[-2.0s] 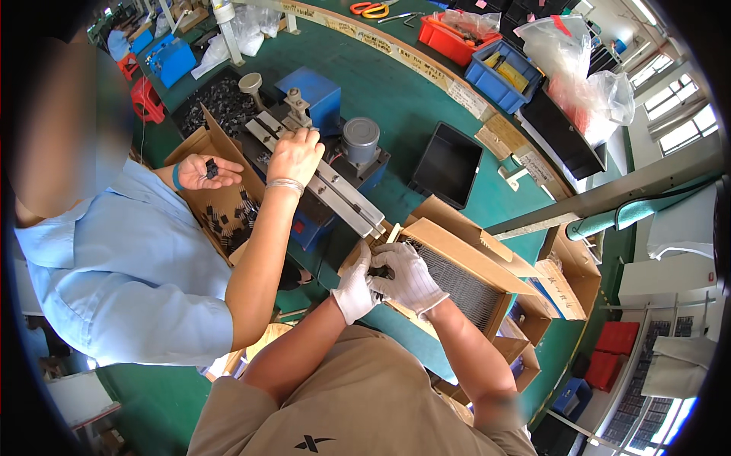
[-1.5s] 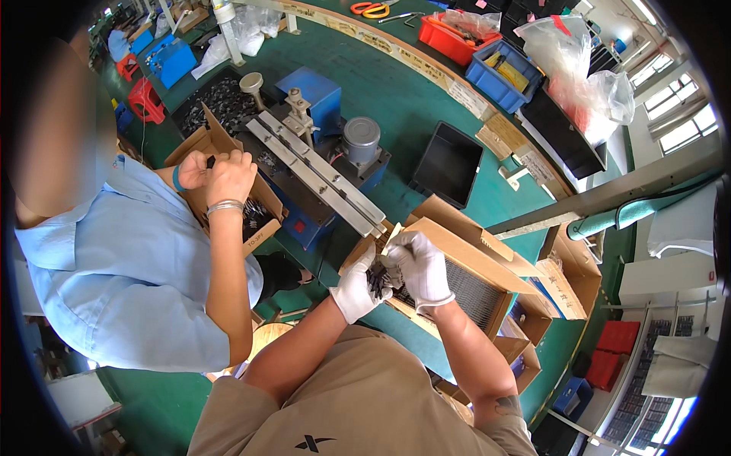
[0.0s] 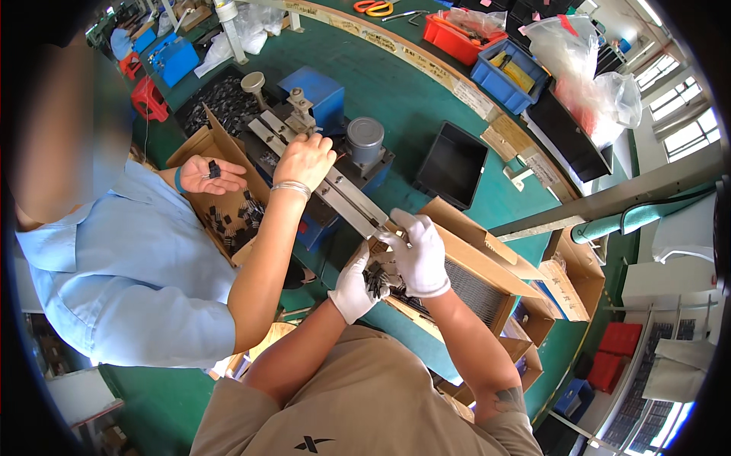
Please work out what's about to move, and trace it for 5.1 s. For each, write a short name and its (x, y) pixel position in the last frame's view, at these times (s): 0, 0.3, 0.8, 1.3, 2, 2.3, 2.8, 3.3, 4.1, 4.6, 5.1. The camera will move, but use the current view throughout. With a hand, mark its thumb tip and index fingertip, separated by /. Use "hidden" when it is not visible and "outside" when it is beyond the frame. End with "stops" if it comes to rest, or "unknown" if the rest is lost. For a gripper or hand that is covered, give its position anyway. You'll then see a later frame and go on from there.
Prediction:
left hand: (364, 245)/(383, 246) (374, 246)/(392, 252) (377, 250)/(392, 257) (364, 246)/(382, 246) (375, 247)/(394, 255) (371, 247)/(387, 251) (363, 242)/(388, 250) (373, 246)/(391, 250) (359, 243)/(381, 253) (361, 239)/(392, 247) (373, 242)/(400, 255)
right hand: (384, 238)/(392, 222) (388, 269)/(390, 261) (399, 244)/(399, 233) (383, 238)/(385, 225) (405, 242)/(408, 237) (390, 237)/(396, 232) (374, 271)/(381, 257) (395, 243)/(400, 239) (382, 235)/(386, 230) (376, 278)/(377, 267) (390, 260)/(394, 259)

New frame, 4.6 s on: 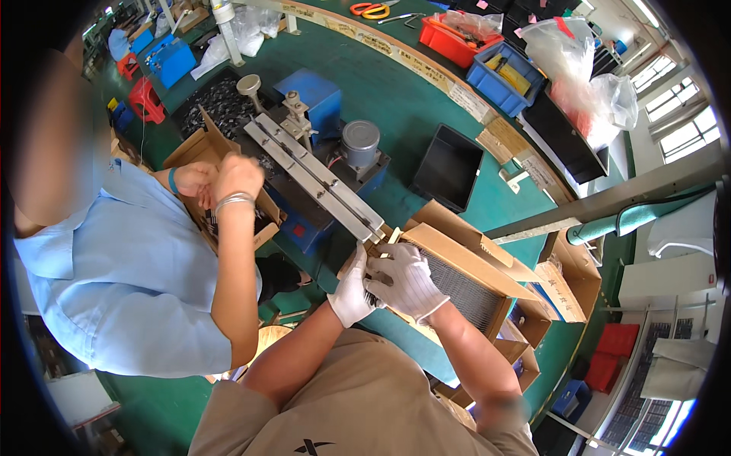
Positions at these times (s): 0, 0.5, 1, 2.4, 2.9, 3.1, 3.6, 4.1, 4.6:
left hand: (356, 242)/(387, 250) (369, 245)/(396, 258) (361, 245)/(393, 266) (360, 245)/(391, 268) (368, 246)/(392, 267) (358, 245)/(384, 261) (353, 244)/(382, 257) (367, 244)/(396, 260) (360, 245)/(385, 261)
right hand: (371, 281)/(373, 270) (386, 263)/(389, 262) (387, 237)/(394, 235) (397, 243)/(398, 225) (402, 246)/(399, 232) (395, 241)/(388, 230) (381, 253)/(379, 238) (392, 256)/(390, 250) (382, 239)/(387, 234)

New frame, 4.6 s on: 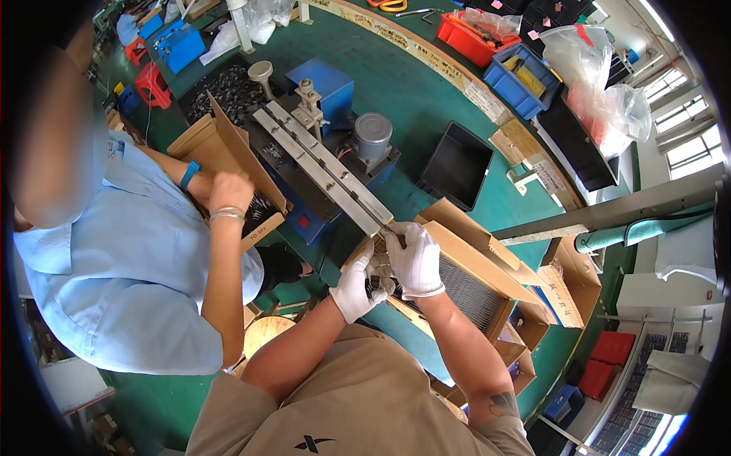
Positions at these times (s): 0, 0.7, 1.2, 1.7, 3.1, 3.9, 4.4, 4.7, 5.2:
left hand: (367, 240)/(392, 258) (377, 241)/(404, 242) (385, 250)/(398, 269) (366, 240)/(386, 253) (362, 236)/(386, 245) (384, 247)/(392, 262) (368, 242)/(392, 255) (361, 238)/(392, 249) (371, 240)/(398, 248)
right hand: (390, 235)/(395, 230) (387, 288)/(384, 271) (401, 265)/(400, 257) (399, 240)/(396, 228) (390, 263)/(388, 249) (401, 253)/(403, 247) (397, 239)/(393, 227) (391, 235)/(390, 217) (396, 272)/(394, 259)

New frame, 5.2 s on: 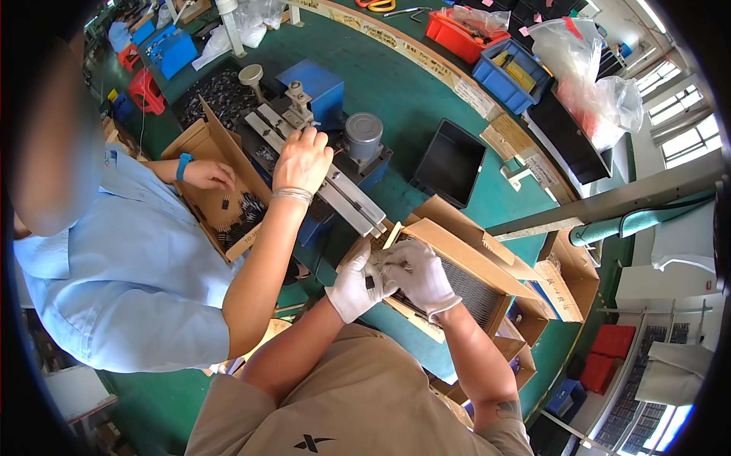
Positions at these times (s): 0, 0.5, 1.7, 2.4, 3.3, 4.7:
bunch of small black electronic components: hidden hidden hidden hidden (403, 271) (401, 254)
right hand: (391, 271)/(389, 258) (383, 234)/(390, 229) (388, 235)/(393, 231) (378, 230)/(383, 225) (413, 301)/(426, 278) (398, 282)/(401, 268)

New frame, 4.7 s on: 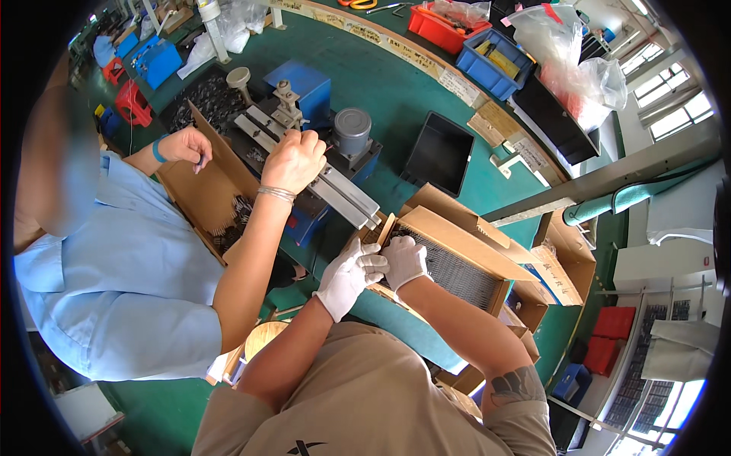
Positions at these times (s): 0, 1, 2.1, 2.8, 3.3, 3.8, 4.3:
bunch of small black electronic components: (395, 246) (398, 256) (363, 280) stops
left hand: (352, 242)/(377, 250) (387, 236)/(406, 235) (359, 256)/(375, 262) stops
right hand: (394, 275)/(396, 261) (397, 266)/(398, 238) (387, 280)/(390, 255) (387, 282)/(390, 259) (390, 268)/(392, 255) (388, 271)/(388, 263) (383, 281)/(387, 266)

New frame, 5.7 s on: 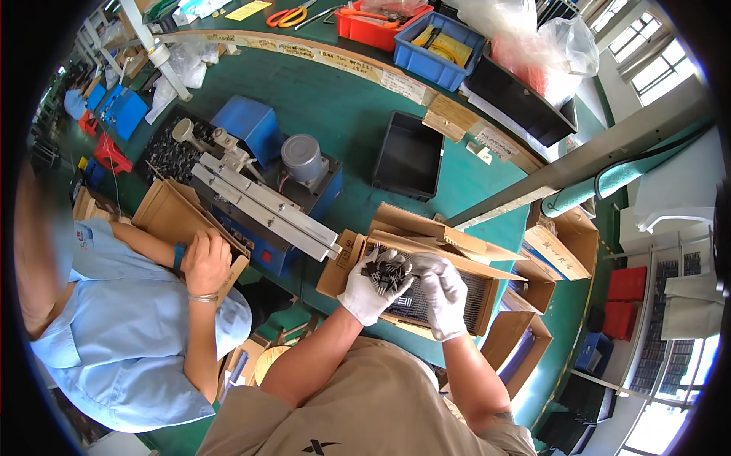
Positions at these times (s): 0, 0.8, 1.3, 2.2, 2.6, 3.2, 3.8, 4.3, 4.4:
bunch of small black electronic components: (386, 275) (377, 285) (371, 294) (363, 304) (365, 304) stops
left hand: (375, 255)/(390, 256) (367, 261)/(378, 268) (361, 273)/(376, 274) (358, 284)/(374, 277) stops
right hand: (420, 275)/(414, 265) (434, 305)/(445, 296) (392, 269)/(389, 262) (340, 253)/(341, 248) (336, 248)/(339, 241) (364, 299)/(363, 291) (375, 265)/(366, 258) (347, 249)/(342, 240) (342, 248)/(338, 238)

